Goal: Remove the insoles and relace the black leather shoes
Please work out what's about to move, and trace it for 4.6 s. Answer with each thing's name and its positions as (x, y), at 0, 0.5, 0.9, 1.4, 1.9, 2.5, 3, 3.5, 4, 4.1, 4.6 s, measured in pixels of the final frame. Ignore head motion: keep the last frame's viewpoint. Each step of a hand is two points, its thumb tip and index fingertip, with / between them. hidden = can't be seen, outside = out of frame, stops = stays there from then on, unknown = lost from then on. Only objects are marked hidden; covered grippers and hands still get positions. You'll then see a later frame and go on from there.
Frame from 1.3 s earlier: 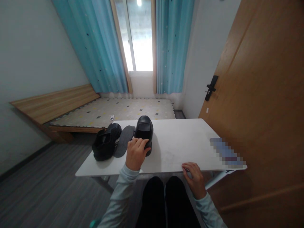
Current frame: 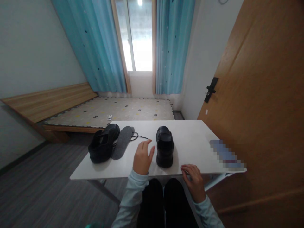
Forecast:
black leather shoe: (165, 146) (165, 146) (165, 146) (165, 146) (165, 146) (165, 146) (162, 138) (163, 138) (163, 138) (163, 138) (163, 142)
gray insole: (123, 141) (124, 138) (125, 136) (135, 137) (172, 158) (172, 167) (169, 182) (166, 174) (168, 154) (166, 156) (168, 154)
left hand: (154, 146)/(152, 141) (124, 152)/(125, 145) (120, 149)/(121, 143) (134, 148)/(136, 142) (190, 189)/(193, 181) (154, 156)/(159, 146) (155, 162)/(164, 155) (159, 153)/(166, 150) (160, 144)/(165, 142) (159, 141)/(164, 141) (162, 142)/(160, 147)
right hand: (184, 171)/(181, 170) (184, 170)/(180, 169) (184, 169)/(181, 167) (184, 153)/(183, 148) (174, 147)/(176, 137) (170, 146)/(168, 144) (166, 143)/(163, 133) (167, 136)/(164, 136) (166, 133)/(163, 133) stops

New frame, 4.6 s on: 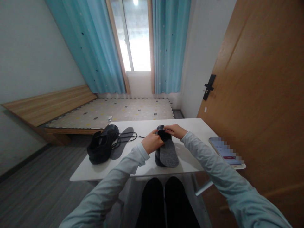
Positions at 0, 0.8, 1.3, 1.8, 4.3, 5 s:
black leather shoe: (163, 142) (163, 146) (163, 146) (162, 147) (165, 148) (165, 146)
gray insole: (168, 153) (167, 149) (162, 149) (160, 148) hidden hidden
right hand: (165, 132)/(163, 133) (176, 166)/(162, 149) (165, 149)/(159, 147) (163, 152)/(165, 149) (168, 158)/(164, 154) (168, 158)/(163, 153)

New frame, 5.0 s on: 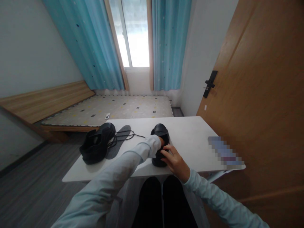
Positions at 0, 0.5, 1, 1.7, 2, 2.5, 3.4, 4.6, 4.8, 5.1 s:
black leather shoe: (161, 146) (160, 145) (159, 145) (159, 146) (159, 146) (155, 151) stops
black leather shoe: (97, 144) (97, 144) (97, 144) (97, 144) (97, 144) (97, 144) (97, 144) (97, 144) (94, 143) (88, 143)
black shoelace: (132, 134) (132, 134) (132, 134) (125, 134) (124, 136) (119, 137) (137, 139) (80, 162) (82, 158) (122, 160)
right hand: (164, 158)/(159, 152) (164, 157)/(159, 152) (163, 158)/(158, 149) (162, 161)/(157, 154) (163, 162)/(157, 154) (160, 140)/(157, 133) (133, 129)/(134, 121) (142, 127)/(144, 129) (141, 126)/(140, 129) (136, 142)/(133, 145)

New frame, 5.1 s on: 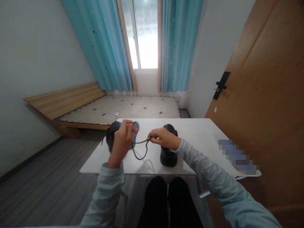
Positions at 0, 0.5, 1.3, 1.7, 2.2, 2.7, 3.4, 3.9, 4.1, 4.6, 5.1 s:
black shoelace: (141, 153) (145, 153) (144, 153) (148, 153) (149, 151) (150, 150) (151, 151) (152, 151) (153, 150) (145, 142) (146, 143)
left hand: (130, 125)/(132, 126) (129, 138)/(131, 138) (145, 127)/(145, 127) (155, 131)/(156, 131) (158, 131)/(159, 131) (160, 130)/(162, 130) (161, 130)/(162, 130) (163, 127)/(164, 127) (166, 128)/(167, 128) (173, 127)/(174, 127) (174, 129)/(175, 130)
right hand: (151, 139)/(149, 141) (155, 137)/(159, 143) (157, 142)/(157, 142) (159, 130)/(164, 132) (165, 131)/(166, 134) (165, 131)/(166, 133) (166, 131)/(164, 130) (167, 129)/(166, 129) (170, 127)/(169, 128) (176, 124)/(177, 124) (178, 131)/(180, 131)

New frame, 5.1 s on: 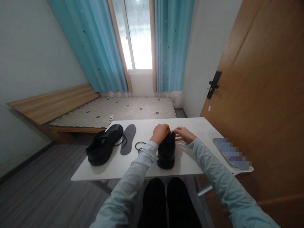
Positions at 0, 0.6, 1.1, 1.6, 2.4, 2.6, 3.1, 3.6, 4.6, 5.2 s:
black shoelace: (139, 146) (140, 146) (141, 146) (140, 145) (151, 134) (154, 133) (161, 132) (165, 132) (155, 133) (149, 136)
left hand: (168, 130)/(169, 131) (169, 131)/(172, 132) (171, 131)/(172, 133) (170, 129)/(173, 128) (151, 134)/(152, 137) (144, 134)/(145, 137) (129, 134)/(129, 137) (119, 126)/(119, 127) (148, 132)/(147, 131) (161, 141)/(160, 137)
right hand: (172, 132)/(174, 131) (176, 133)/(177, 135) (175, 130)/(175, 133) (172, 131)/(175, 134) (197, 129)/(198, 128) (209, 127)/(209, 125) (236, 126)/(237, 125) (252, 125)/(258, 123) (170, 121)/(170, 118) (159, 127)/(157, 129)

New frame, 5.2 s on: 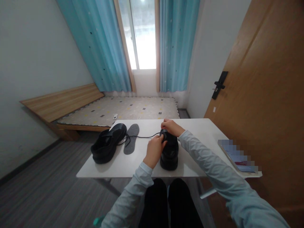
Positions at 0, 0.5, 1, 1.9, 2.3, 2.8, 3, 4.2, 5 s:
black shoelace: (152, 136) (151, 135) (151, 135) (158, 136) (159, 136) (167, 133) (173, 134) (180, 135) (181, 131)
left hand: (165, 142)/(164, 138) (164, 142)/(163, 140) (162, 140)/(162, 136) (163, 140)/(160, 133) (163, 139)/(160, 134) (163, 140)/(162, 133) (164, 140)/(162, 131) (167, 131)/(170, 129) (182, 135)/(174, 137)
right hand: (163, 127)/(161, 130) (162, 129)/(160, 132) (161, 132)/(159, 134) (165, 133)/(165, 133) (164, 133)/(165, 134) (173, 135)/(175, 136) (185, 139)/(186, 141) (230, 141)/(229, 141) (220, 118)/(221, 122)

